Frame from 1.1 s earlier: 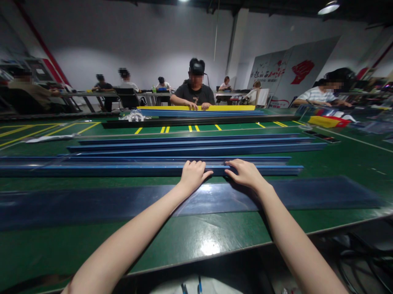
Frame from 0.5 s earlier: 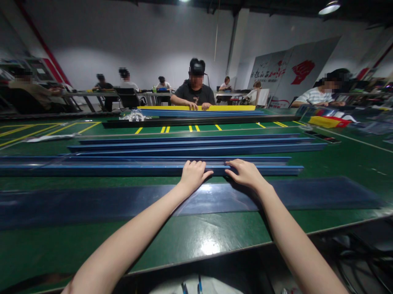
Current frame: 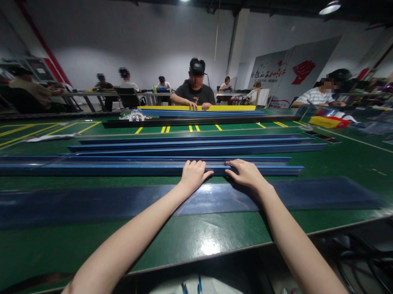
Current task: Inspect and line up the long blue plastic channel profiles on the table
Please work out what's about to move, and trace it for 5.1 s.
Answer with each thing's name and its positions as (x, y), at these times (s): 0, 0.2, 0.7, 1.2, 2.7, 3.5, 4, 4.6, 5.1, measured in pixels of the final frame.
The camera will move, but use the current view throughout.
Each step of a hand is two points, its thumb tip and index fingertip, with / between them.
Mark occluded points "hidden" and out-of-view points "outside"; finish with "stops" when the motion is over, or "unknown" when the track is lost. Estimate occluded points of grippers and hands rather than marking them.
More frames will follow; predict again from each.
long blue plastic channel profile: (134, 167) (134, 167) (134, 167) (134, 167) (134, 167) (134, 167) (133, 168) (133, 167) (149, 166)
right hand: (227, 170)/(226, 164) (227, 170)/(225, 165) (227, 170)/(227, 166) (228, 170)/(229, 167) (226, 170)/(227, 167) (226, 167)/(232, 169) (225, 168)/(231, 169) (222, 169)/(226, 170) (238, 168)/(243, 172)

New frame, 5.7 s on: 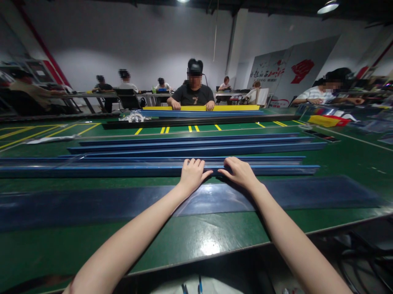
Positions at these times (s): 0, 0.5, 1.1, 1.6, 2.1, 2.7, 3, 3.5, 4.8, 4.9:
long blue plastic channel profile: (148, 167) (148, 168) (162, 167) stops
right hand: (220, 169)/(225, 168) (222, 168)/(227, 168) (233, 169)/(238, 169) (227, 170)/(231, 170) (226, 170)/(229, 169) (227, 170)/(227, 166) stops

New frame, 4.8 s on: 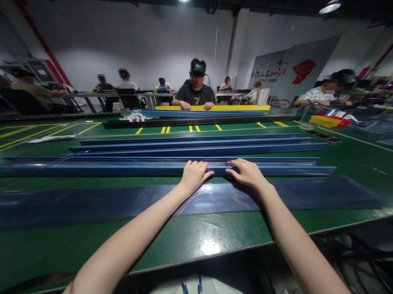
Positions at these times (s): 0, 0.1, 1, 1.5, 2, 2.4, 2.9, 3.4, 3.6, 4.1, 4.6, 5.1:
long blue plastic channel profile: (164, 167) (164, 167) (163, 167) (164, 167) (165, 167) (163, 167) (167, 167) (180, 167) (180, 167) (180, 167) (178, 167) (186, 168)
right hand: (227, 170)/(227, 165) (227, 170)/(227, 166) (227, 170)/(227, 166) (227, 169)/(227, 166) (225, 170)/(226, 169) (223, 169)/(224, 170) (224, 168)/(227, 171) (237, 167)/(241, 171) (237, 168)/(241, 171) (224, 168)/(229, 170) (220, 169)/(225, 170) (228, 168)/(234, 171)

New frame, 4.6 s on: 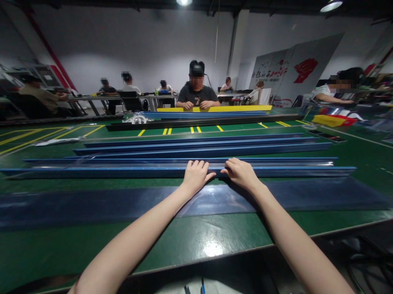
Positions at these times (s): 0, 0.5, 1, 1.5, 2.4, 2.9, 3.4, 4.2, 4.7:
long blue plastic channel profile: (180, 168) (188, 169) (195, 169) stops
right hand: (221, 170)/(227, 171) (230, 169)/(236, 172) (236, 169)/(240, 171) (228, 171)/(227, 168) (228, 170)/(227, 167) (228, 170)/(227, 168) (228, 170)/(227, 167) (228, 170)/(227, 168) (229, 170)/(230, 171)

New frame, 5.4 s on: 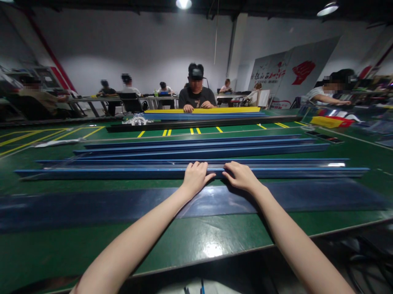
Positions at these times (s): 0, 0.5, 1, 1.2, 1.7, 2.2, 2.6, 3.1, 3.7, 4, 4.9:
long blue plastic channel profile: (193, 170) (192, 171) (207, 169) (206, 170) (206, 169) (208, 169) (219, 169) (220, 169) (221, 169) (225, 169) (229, 170)
right hand: (225, 172)/(225, 172) (225, 171)/(228, 174) (236, 170)/(239, 173) (237, 171)/(240, 173) (222, 172)/(227, 173) (225, 170)/(230, 173) (236, 170)/(241, 174) (233, 171)/(237, 171) (227, 170)/(232, 171) (230, 170)/(236, 171) (226, 173)/(226, 168)

